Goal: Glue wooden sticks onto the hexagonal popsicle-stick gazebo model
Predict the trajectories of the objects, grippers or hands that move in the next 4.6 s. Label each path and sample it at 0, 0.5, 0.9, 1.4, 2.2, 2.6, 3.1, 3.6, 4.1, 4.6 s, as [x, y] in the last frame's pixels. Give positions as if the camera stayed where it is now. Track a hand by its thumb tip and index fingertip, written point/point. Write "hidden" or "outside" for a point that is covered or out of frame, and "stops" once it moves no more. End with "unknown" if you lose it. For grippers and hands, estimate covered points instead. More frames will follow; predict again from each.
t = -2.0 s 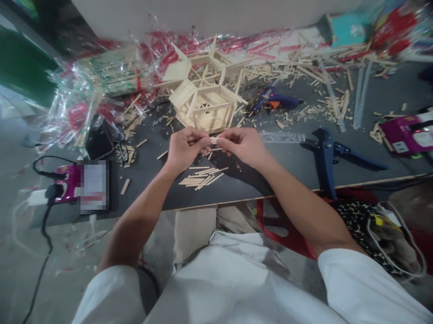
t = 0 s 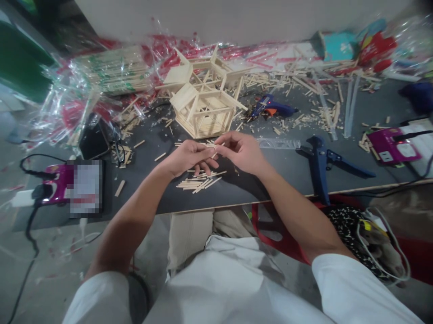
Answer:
blue cutting pliers: [321, 159] [321, 159] [321, 159] [321, 159] [321, 159] [321, 159] [321, 159] [321, 159] [324, 159] [246, 161]
left hand: [223, 152]/[217, 160] [225, 157]/[218, 163] [222, 157]/[217, 165] [228, 148]/[218, 160] [225, 154]/[218, 167] [225, 159]/[220, 167] [221, 160]/[223, 168] [217, 157]/[213, 167] stops
right hand: [213, 149]/[215, 146] [213, 149]/[216, 145] [212, 152]/[218, 150] [214, 146]/[218, 147] [211, 152]/[218, 154] [210, 153]/[217, 154] [211, 154]/[219, 155] [267, 154]/[273, 139] [326, 168]/[327, 166] [241, 169]/[243, 175]

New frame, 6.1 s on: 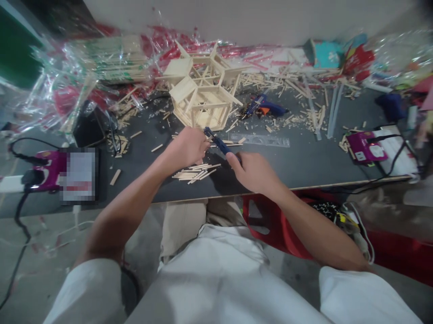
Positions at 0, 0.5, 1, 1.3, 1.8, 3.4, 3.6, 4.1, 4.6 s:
blue cutting pliers: [223, 147] [198, 157] [171, 150] [207, 149] [296, 156] [305, 151] stops
blue hot glue gun: [263, 106] [263, 106] [263, 106] [263, 106] [263, 106] hidden [288, 86] stops
small panel of glued sticks: [207, 140] [178, 152] [149, 150] [149, 146] [171, 138] [194, 150] [183, 136] [161, 133] [153, 140]
left hand: [206, 147]/[201, 157] [179, 158]/[180, 173] [154, 154]/[158, 167] [152, 152]/[155, 163] [171, 142]/[173, 146] [195, 150]/[194, 152] [186, 140]/[184, 141] [162, 137]/[160, 138] [153, 144]/[153, 147]
right hand: [225, 153]/[234, 169] [201, 164]/[213, 168] [180, 156]/[198, 157] [214, 156]/[227, 163] [291, 163]/[299, 159] unknown

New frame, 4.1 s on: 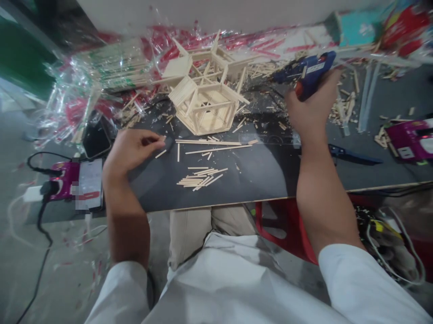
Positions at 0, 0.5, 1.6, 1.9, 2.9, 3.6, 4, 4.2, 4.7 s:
blue hot glue gun: [310, 71] [308, 74] [276, 93] [261, 103] [251, 105] [254, 104] stops
small panel of glued sticks: [164, 139] [156, 146] [214, 140] [211, 142] [210, 142] [211, 143] [212, 145] [213, 146] [214, 148]
left hand: [164, 143]/[164, 143] [156, 151]/[157, 153] [223, 144]/[213, 145] [218, 144]/[209, 145] [215, 142]/[203, 140] [216, 144]/[205, 141] [217, 146]/[206, 143] [218, 147]/[208, 145] [219, 150]/[209, 146]
right hand: [292, 95]/[309, 78] [291, 98]/[312, 82] [258, 121]/[269, 102] [250, 123]/[260, 108] [246, 125]/[250, 109] [245, 121]/[252, 108] stops

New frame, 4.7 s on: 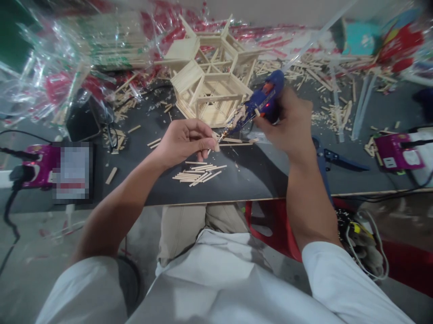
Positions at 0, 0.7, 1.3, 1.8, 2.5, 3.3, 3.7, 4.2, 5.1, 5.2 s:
blue hot glue gun: [264, 98] [264, 98] [267, 97] [275, 104] [284, 112] stops
small panel of glued sticks: [216, 142] [217, 145] [217, 145] [206, 158] [82, 144] [148, 162] [147, 157] [204, 137] stops
short wooden stick: [154, 142] [154, 142] [154, 142] [154, 142] [154, 142] hidden hidden [225, 132] [217, 127] [217, 126]
left hand: [221, 145]/[210, 140] [222, 147]/[211, 142] [222, 149]/[208, 147] [210, 165]/[204, 159] [91, 140]/[90, 149] [152, 161]/[144, 163] [149, 155]/[142, 160] [206, 138]/[198, 135] [211, 136]/[199, 132] [212, 137]/[199, 133]

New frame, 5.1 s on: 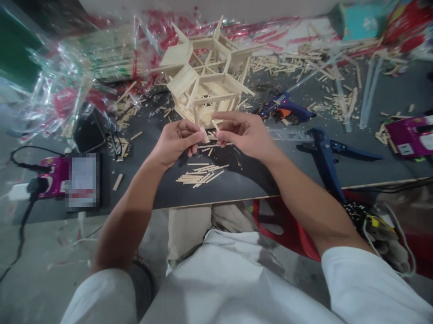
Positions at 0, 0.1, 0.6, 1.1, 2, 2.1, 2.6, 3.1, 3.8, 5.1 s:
short wooden stick: [216, 127] [216, 126] [213, 133] [211, 137] [209, 138] [209, 137] [209, 139] [209, 138] [209, 142] [206, 128]
left hand: [210, 137]/[198, 133] [211, 138]/[198, 134] [210, 139]/[200, 136] [212, 139]/[201, 137] [212, 140]/[201, 137] [212, 140]/[200, 137] [211, 142]/[202, 140] [212, 140]/[201, 140] [211, 143]/[200, 142] [207, 134]/[196, 131]
right hand: [213, 136]/[208, 116] [213, 136]/[207, 117] [210, 143]/[205, 125] [209, 146]/[204, 129] [210, 152]/[204, 125] [211, 152]/[205, 125] [211, 148]/[206, 132] [210, 148]/[206, 133] [208, 152]/[206, 137] [206, 141]/[211, 130]

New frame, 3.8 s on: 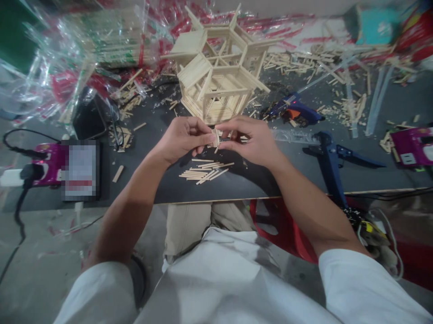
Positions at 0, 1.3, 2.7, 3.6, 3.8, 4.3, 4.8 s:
blue hot glue gun: [294, 107] [294, 107] [294, 107] [294, 107] [294, 107] [290, 104] [339, 61]
small panel of glued sticks: [216, 138] [213, 124] [215, 123] [216, 127] [214, 124] [211, 118] [212, 121]
short wooden stick: [218, 138] [215, 124] [218, 123] [218, 126] [216, 123] stops
left hand: [219, 139]/[207, 138] [215, 129]/[204, 125] [214, 128]/[208, 123] [214, 138]/[215, 119] [215, 135]/[213, 116] [213, 133]/[210, 113] [215, 134]/[213, 116]
right hand: [216, 148]/[214, 132] [214, 137]/[219, 125] [217, 133]/[220, 119] [216, 138]/[223, 128] [259, 108]/[262, 105] [284, 117]/[296, 104] [295, 88]/[306, 70]

